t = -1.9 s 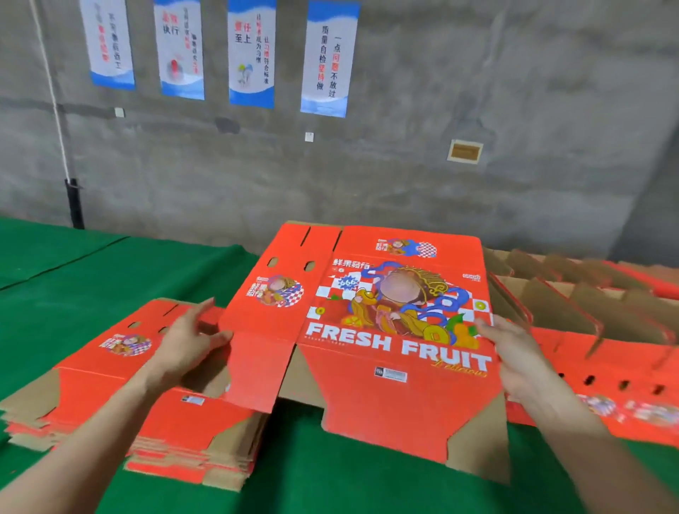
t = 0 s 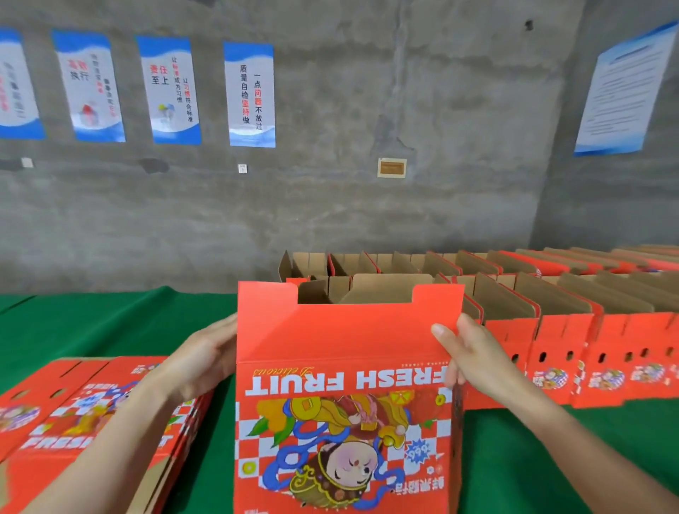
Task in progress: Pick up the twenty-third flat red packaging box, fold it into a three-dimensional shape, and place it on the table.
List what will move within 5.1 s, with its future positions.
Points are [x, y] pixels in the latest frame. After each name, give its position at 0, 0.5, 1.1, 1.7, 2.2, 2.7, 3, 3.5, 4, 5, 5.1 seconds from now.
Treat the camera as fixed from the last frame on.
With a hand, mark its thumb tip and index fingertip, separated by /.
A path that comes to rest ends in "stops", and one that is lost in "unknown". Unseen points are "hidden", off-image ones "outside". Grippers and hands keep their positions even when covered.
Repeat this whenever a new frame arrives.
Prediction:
red fruit packaging box: hidden [353, 406] [355, 419] [361, 470] [362, 469] [356, 465] [353, 460] [356, 460] [360, 478] [357, 482] [355, 486]

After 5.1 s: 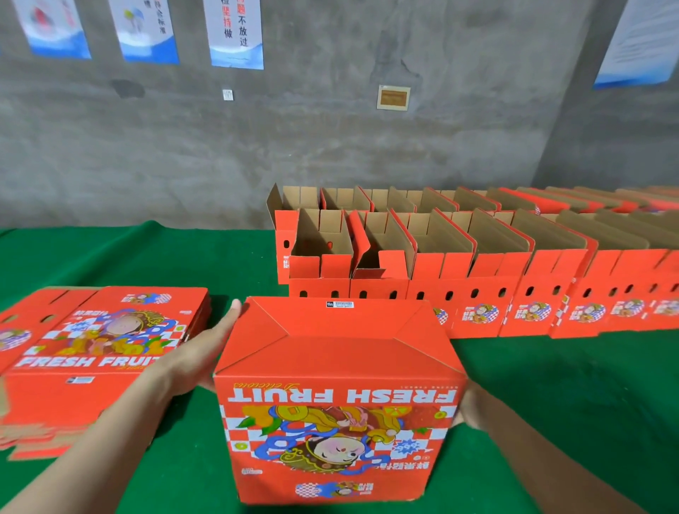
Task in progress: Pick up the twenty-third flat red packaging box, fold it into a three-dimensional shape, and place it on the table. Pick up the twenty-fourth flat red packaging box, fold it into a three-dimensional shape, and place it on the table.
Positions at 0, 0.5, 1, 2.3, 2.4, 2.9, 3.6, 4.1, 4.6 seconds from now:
red fruit packaging box: [337, 397] [334, 294] [361, 222] [547, 169] [546, 164] [506, 162] [466, 178] stops
red fruit packaging box: [87, 348] [87, 348] [87, 348] [87, 348] [87, 348] [87, 348] [87, 348] [87, 348] [8, 333]
left hand: [249, 300]/[265, 333] [187, 188]/[223, 229] [279, 228]/[273, 210] [485, 236]/[479, 225] [481, 228]/[482, 222] [480, 228]/[482, 225] [464, 225]/[469, 213] [125, 353]/[121, 345] [124, 380]/[119, 354]
right hand: [437, 360]/[419, 385] [450, 262]/[436, 290] [426, 273]/[442, 214] [545, 179]/[560, 163] [531, 191]/[553, 167] [524, 211]/[539, 206] [480, 158]/[476, 165] [320, 280]/[315, 273] [216, 351]/[219, 340]

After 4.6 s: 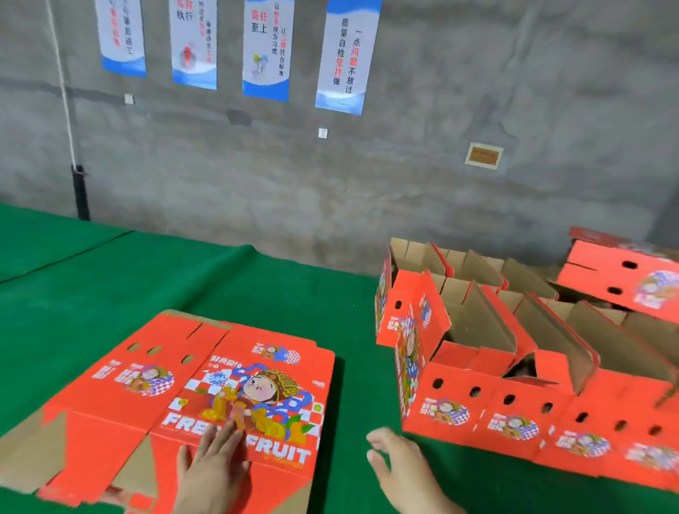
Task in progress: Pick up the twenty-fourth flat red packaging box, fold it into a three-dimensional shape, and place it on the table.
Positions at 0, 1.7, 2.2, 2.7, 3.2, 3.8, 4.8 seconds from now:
red fruit packaging box: [202, 408] outside outside outside outside outside outside
left hand: [253, 453]/[246, 415] [611, 445]/[592, 423] unknown
right hand: [365, 450]/[363, 432] [618, 447]/[626, 430] [663, 468]/[662, 447] outside outside outside/[638, 421] outside

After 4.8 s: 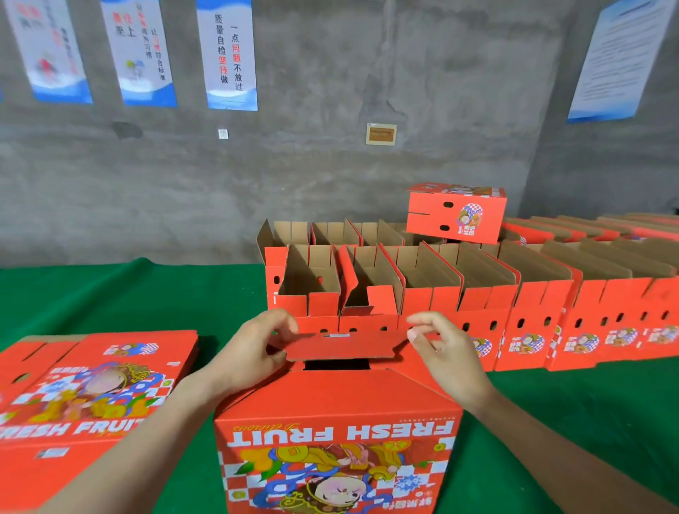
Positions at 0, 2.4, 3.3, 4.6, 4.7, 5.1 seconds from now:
red fruit packaging box: [339, 429] [320, 263] [360, 196] [422, 181] [434, 180] [449, 193]
left hand: [285, 351]/[302, 327] [192, 316]/[215, 264] [332, 244]/[344, 251] [398, 265]/[400, 267] stops
right hand: [410, 330]/[402, 322] [410, 381]/[436, 239] [357, 252]/[384, 208] [405, 206]/[419, 184] [417, 212]/[428, 188] [432, 224]/[443, 192]

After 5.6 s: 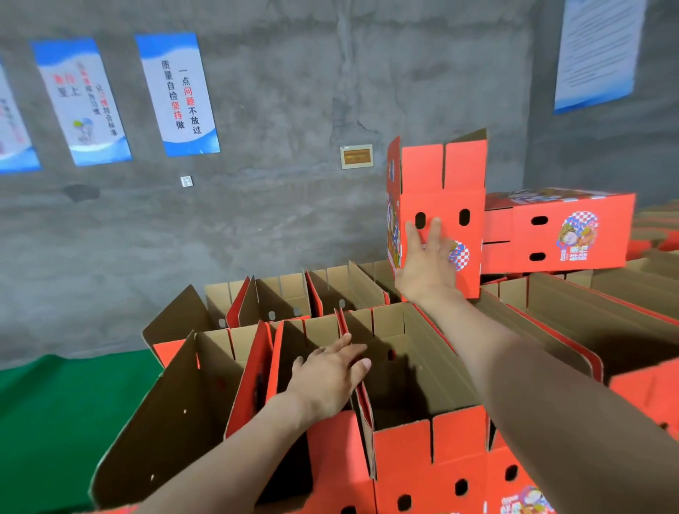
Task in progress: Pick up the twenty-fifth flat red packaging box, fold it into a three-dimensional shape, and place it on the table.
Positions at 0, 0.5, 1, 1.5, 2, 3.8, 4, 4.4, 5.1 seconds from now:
left hand: [365, 358]/[367, 342] outside/[99, 512] outside outside unknown
right hand: [407, 273]/[414, 223] [332, 367]/[329, 352] outside outside outside unknown

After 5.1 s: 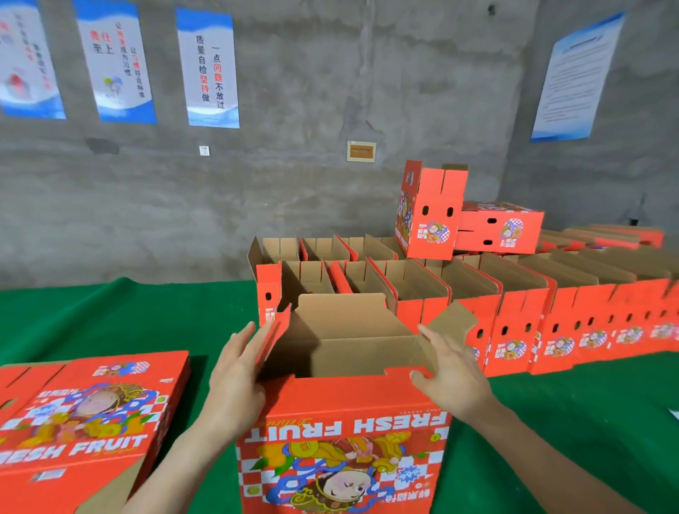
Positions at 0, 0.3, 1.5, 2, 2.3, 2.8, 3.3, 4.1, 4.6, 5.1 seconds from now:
red fruit packaging box: [345, 419] [344, 426] [343, 430] [345, 433] [345, 439] [346, 439] [340, 435] [294, 375] [306, 312] [335, 206]
left hand: [257, 381]/[262, 315] [277, 384]/[286, 325] [278, 357]/[301, 344] [312, 371]/[294, 332] [311, 377]/[293, 340] [311, 378]/[292, 340] [238, 390]/[254, 424] unknown
right hand: [409, 368]/[418, 322] [415, 373]/[380, 320] [403, 353]/[396, 338] [381, 362]/[387, 333] [381, 367]/[390, 335] [382, 370]/[391, 337] [423, 402]/[418, 424] [400, 422]/[396, 332] [372, 400]/[377, 299] [350, 266]/[346, 225]

